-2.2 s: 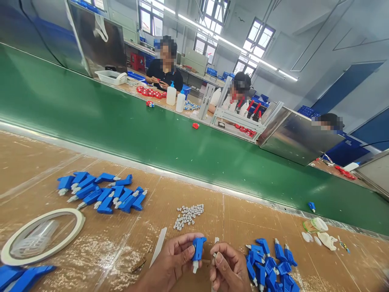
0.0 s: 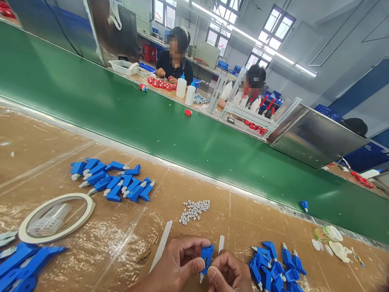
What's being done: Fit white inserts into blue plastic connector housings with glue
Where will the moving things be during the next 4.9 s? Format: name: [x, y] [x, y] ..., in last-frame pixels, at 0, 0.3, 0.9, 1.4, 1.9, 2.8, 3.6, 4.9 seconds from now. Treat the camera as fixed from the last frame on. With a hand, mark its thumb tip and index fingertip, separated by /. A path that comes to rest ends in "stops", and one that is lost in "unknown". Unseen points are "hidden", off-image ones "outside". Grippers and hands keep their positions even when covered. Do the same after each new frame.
blue connector housing: [206, 260] [206, 261] [207, 265] [206, 267] [210, 268] [209, 269] [202, 275] [61, 178]
left hand: [206, 264]/[210, 248] [206, 264]/[212, 252] [205, 265]/[212, 253] [205, 266]/[212, 258] [206, 268]/[214, 256] [205, 269]/[213, 257] [199, 266]/[212, 255] [77, 158]/[70, 164]

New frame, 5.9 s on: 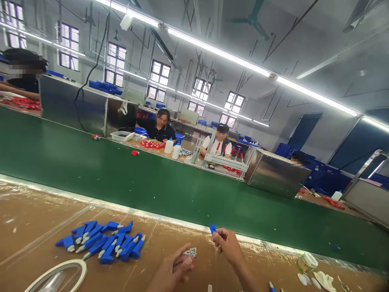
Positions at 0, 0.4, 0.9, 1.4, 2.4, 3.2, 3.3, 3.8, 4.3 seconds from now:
blue connector housing: [213, 230] [191, 271] [181, 268] [181, 270] [193, 288] [193, 286] [193, 288] [192, 290] [185, 273]
left hand: [191, 259]/[195, 248] [191, 268]/[192, 256] [177, 269]/[180, 266] [179, 269]/[183, 266] outside outside outside outside [185, 280]/[189, 275]
right hand: [212, 233]/[211, 240] outside/[188, 287] outside outside [212, 288]/outside outside outside outside outside

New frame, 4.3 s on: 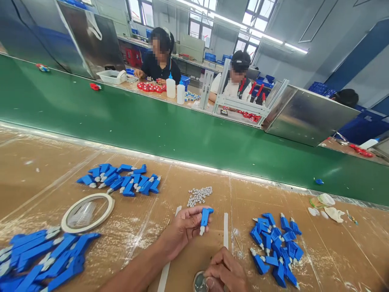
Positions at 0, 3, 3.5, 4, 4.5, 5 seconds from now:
blue connector housing: [205, 218] [213, 238] [212, 240] [214, 242] [215, 240] [213, 236]
left hand: [206, 217]/[210, 211] [215, 227]/[213, 234] [215, 228]/[209, 236] [217, 227]/[215, 238] [213, 231]/[216, 231] [210, 224]/[212, 223]

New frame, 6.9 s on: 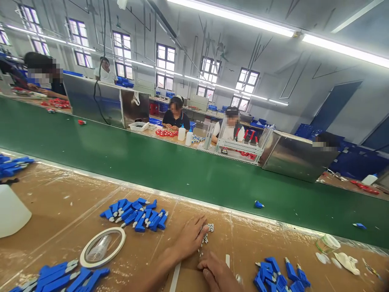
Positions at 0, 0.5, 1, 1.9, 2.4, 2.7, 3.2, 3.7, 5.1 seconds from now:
blue connector housing: [259, 204] [259, 204] [247, 202] [201, 261] [200, 261] [203, 258] [206, 258] [207, 252] [207, 254]
thin wooden glue stick: hidden hidden hidden hidden hidden outside outside [219, 281] [241, 281]
left hand: [206, 227]/[209, 221] [221, 245]/[226, 241] [205, 208]/[209, 211] [203, 252]/[205, 254] [202, 257]/[205, 260] [203, 258]/[207, 257] [209, 266]/[208, 277] [211, 272]/[211, 285] [209, 279]/[211, 289]
right hand: [202, 270]/[197, 275] [244, 220]/[244, 224] [242, 204]/[243, 200] outside outside outside [232, 287]/outside [229, 279]/[223, 276] [249, 270]/[245, 272]

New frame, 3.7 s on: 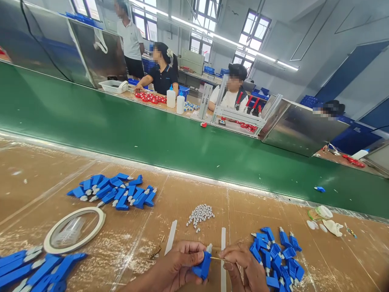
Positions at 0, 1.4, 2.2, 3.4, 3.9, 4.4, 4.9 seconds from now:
blue connector housing: [203, 264] [202, 269] [184, 236] [178, 243] [189, 256] [194, 252] [195, 252]
thin wooden glue stick: [217, 259] [241, 257] [236, 267] [236, 267] hidden hidden hidden
left hand: [209, 254]/[209, 264] [206, 262]/[209, 267] [192, 225]/[192, 222] [196, 228]/[195, 227] [202, 246]/[205, 250] [202, 247]/[206, 253] [202, 251]/[206, 255]
right hand: [229, 263]/[222, 261] [252, 253]/[247, 253] [224, 222]/[220, 224] [214, 222]/[217, 227] [211, 249]/[211, 254] [211, 250]/[210, 257] [208, 250]/[209, 259]

